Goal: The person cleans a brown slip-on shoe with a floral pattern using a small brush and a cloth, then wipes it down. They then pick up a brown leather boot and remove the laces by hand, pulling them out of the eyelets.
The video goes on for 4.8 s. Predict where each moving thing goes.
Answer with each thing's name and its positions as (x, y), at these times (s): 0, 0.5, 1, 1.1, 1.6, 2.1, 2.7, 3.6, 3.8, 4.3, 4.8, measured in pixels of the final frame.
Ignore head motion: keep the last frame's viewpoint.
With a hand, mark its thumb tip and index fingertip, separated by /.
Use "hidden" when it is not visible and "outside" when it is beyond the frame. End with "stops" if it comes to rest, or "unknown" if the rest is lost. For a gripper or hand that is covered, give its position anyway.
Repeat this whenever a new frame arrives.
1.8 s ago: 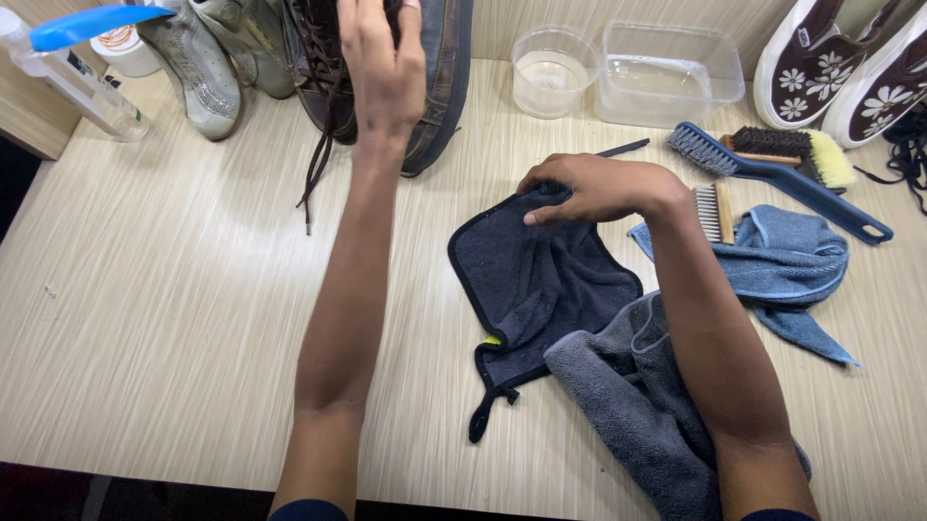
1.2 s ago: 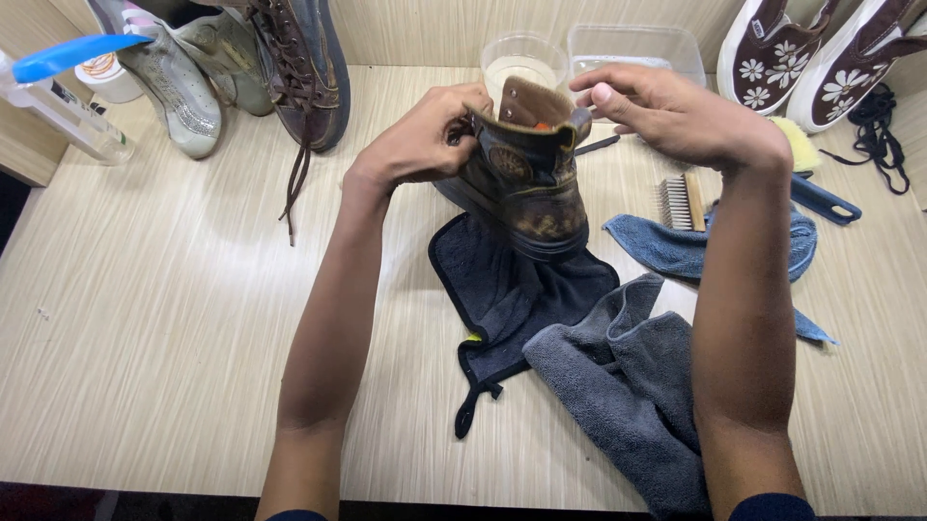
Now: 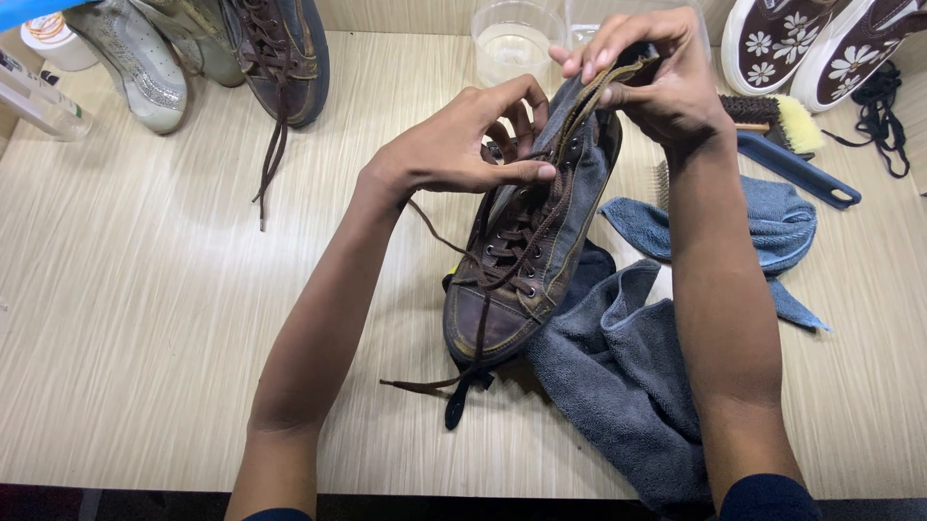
brown leather boot with orange lining: (533, 224) (450, 186) (438, 175) (425, 172) (448, 169) (467, 169) (464, 163) (464, 163) (464, 163) (462, 172) (467, 164)
dark brown boot lace: (510, 249) (448, 208) (448, 182) (436, 191) (456, 182) (475, 169) (442, 176) (464, 165) (466, 169) (459, 168) (471, 164)
small black brush: (582, 124) (582, 124) (578, 134) (577, 136) (572, 148) (596, 163) stops
left hand: (554, 175)/(537, 139) (427, 88)/(407, 129) (346, 119)/(360, 163) (331, 128)/(346, 153) (350, 142)/(374, 161) (442, 145)/(388, 130) (330, 112)/(327, 93) (357, 101)/(339, 95) (434, 102)/(407, 46) (431, 137)/(414, 84) (422, 191)/(446, 190)
right hand: (598, 105)/(599, 69) (501, 66)/(505, 43) (506, 153)/(476, 120) (534, 162)/(492, 152) (551, 144)/(557, 133) (502, 172)/(512, 168) (541, 77)/(528, 117) (605, 172)/(615, 159) (539, 114)/(533, 88) (449, 117)/(445, 118) (457, 115)/(456, 118)

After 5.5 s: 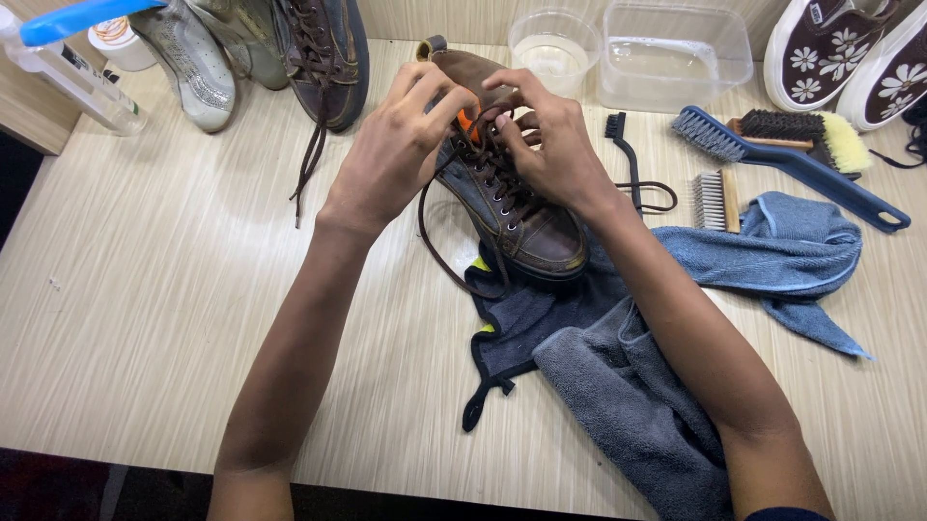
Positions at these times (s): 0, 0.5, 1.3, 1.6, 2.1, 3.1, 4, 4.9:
brown leather boot with orange lining: (500, 174) (495, 173) (491, 169) (493, 167) (501, 166) (496, 163) (502, 169) (517, 159)
dark brown boot lace: (492, 156) (485, 145) (493, 164) (493, 150) (516, 174) (484, 129) (509, 170) (521, 156)
left hand: (434, 118)/(468, 109) (437, 117)/(440, 123) (436, 119)/(445, 130) (429, 127)/(441, 130) (495, 147)/(459, 126) (387, 62)/(402, 113) (513, 136)/(480, 119) (517, 111)/(488, 112)
right hand: (496, 119)/(489, 99) (543, 74)/(531, 55) (506, 105)/(489, 82) (508, 114)/(507, 113) (655, 163)/(641, 140) (490, 166)/(519, 158) (500, 152)/(516, 144) (523, 108)/(518, 105)

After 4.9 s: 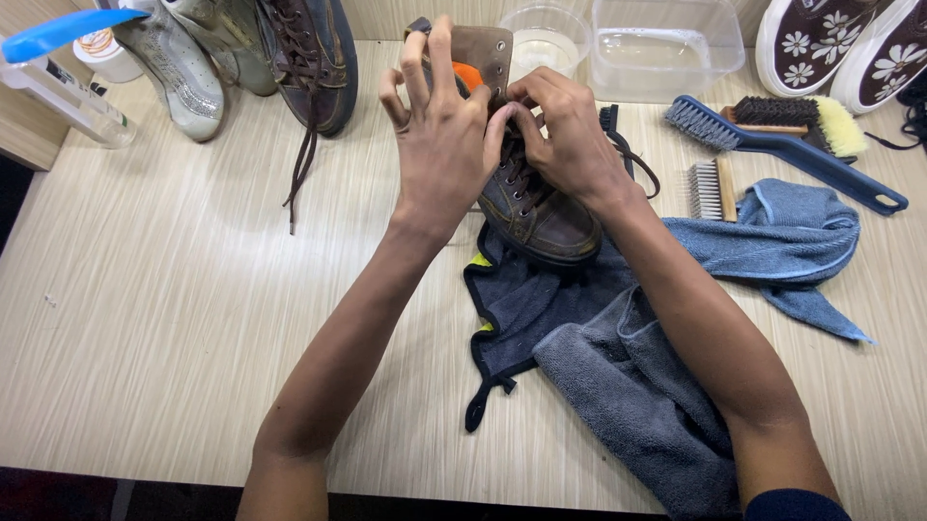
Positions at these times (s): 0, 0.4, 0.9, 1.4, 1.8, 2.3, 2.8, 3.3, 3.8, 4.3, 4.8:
left hand: (508, 111)/(479, 113) (501, 104)/(497, 120) (473, 201)/(472, 183) (476, 173)/(509, 92) (466, 163)/(476, 118) (473, 155)/(468, 135) (459, 158)/(469, 146) (463, 145)/(477, 137) (455, 143)/(475, 138) (459, 140)/(483, 140) (454, 146)/(478, 143)
right hand: (514, 108)/(508, 105) (504, 107)/(506, 103) (516, 102)/(511, 104) (515, 102)/(520, 107) (522, 107)/(513, 107) (512, 130)/(491, 113) (510, 145)/(499, 138) (515, 113)/(520, 119) (496, 138)/(474, 130) (500, 118)/(503, 128) (489, 130)/(485, 119)

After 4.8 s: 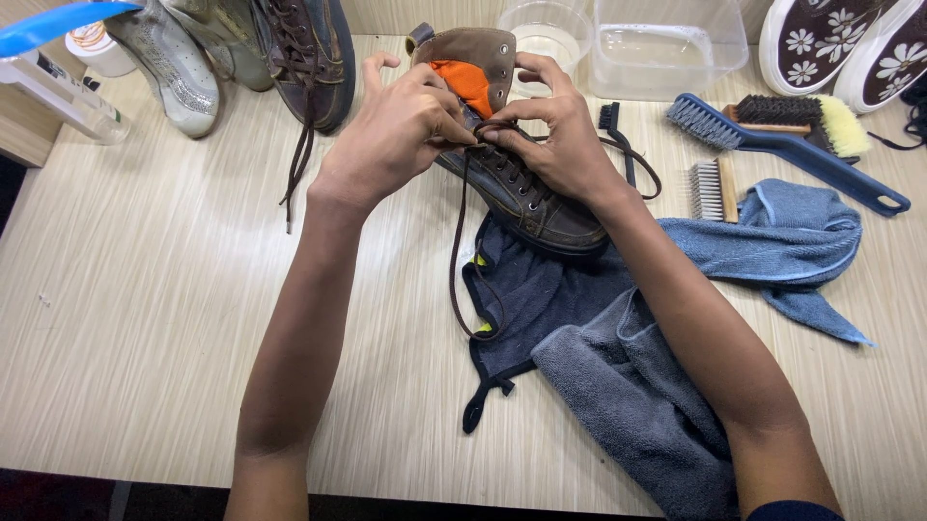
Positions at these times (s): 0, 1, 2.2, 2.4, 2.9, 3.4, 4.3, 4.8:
dark brown boot lace: (500, 156) (505, 156) (524, 146) (517, 160) (539, 135) (549, 141) (520, 163) (514, 161)
left hand: (451, 144)/(475, 141) (441, 143)/(474, 144) (455, 148)/(473, 143) (452, 145)/(472, 143) (454, 149)/(473, 142) (519, 150)/(485, 140) (505, 149)/(470, 155) (473, 109)/(472, 132)
right hand: (487, 128)/(482, 116) (492, 130)/(488, 120) (554, 81)/(543, 60) (497, 127)/(482, 119) (608, 72)/(596, 93) (633, 86)/(643, 80) (506, 152)/(516, 110) (507, 154)/(517, 115)

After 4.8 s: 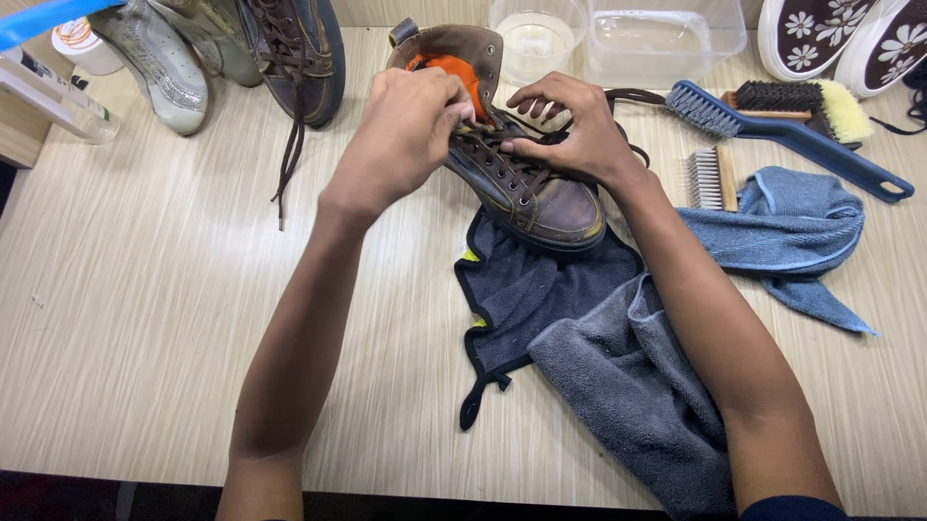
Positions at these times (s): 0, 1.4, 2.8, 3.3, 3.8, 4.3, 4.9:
dark brown boot lace: (507, 155) (507, 156) (517, 161) (504, 153) (487, 154) (502, 160) (501, 157)
left hand: (464, 101)/(464, 125) (482, 93)/(445, 104) (506, 119)/(484, 85) (478, 115)/(469, 125) (448, 207)/(433, 205) (493, 147)/(448, 153) (490, 150)/(463, 139)

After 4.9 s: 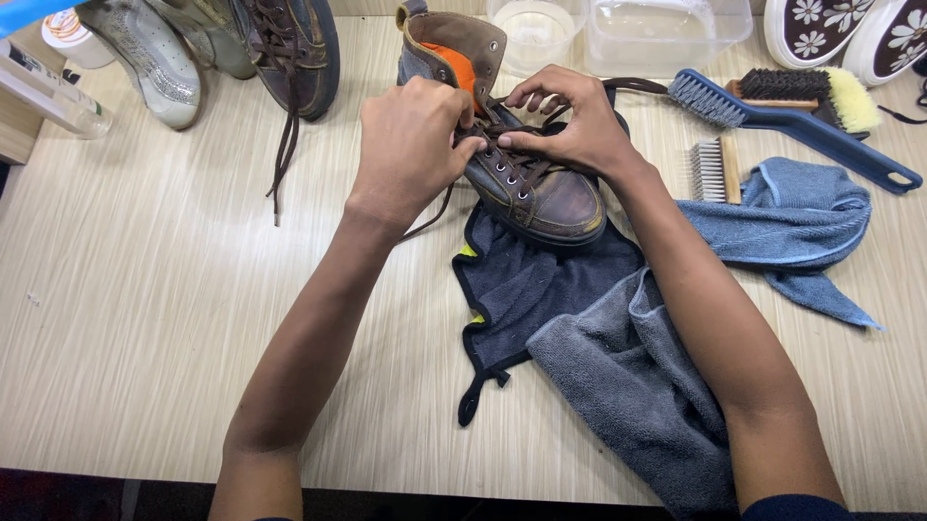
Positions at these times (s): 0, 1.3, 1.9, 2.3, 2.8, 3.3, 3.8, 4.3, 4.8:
dark brown boot lace: (500, 151) (499, 145) (496, 136) (497, 139) (497, 154) (496, 150) (502, 145) (502, 133) (512, 129)
left hand: (488, 143)/(460, 132) (464, 169)/(445, 152) (439, 155)/(432, 159) (471, 65)/(421, 69) (432, 100)/(408, 101) (424, 87)/(398, 83) (423, 92)/(398, 84) stops
right hand: (497, 140)/(507, 107) (509, 98)/(517, 111) (530, 53)/(529, 85) (537, 70)/(537, 102) (524, 180)/(536, 195) (489, 126)/(483, 112) (501, 104)/(491, 86) (528, 72)/(516, 69) (563, 40)/(563, 52)

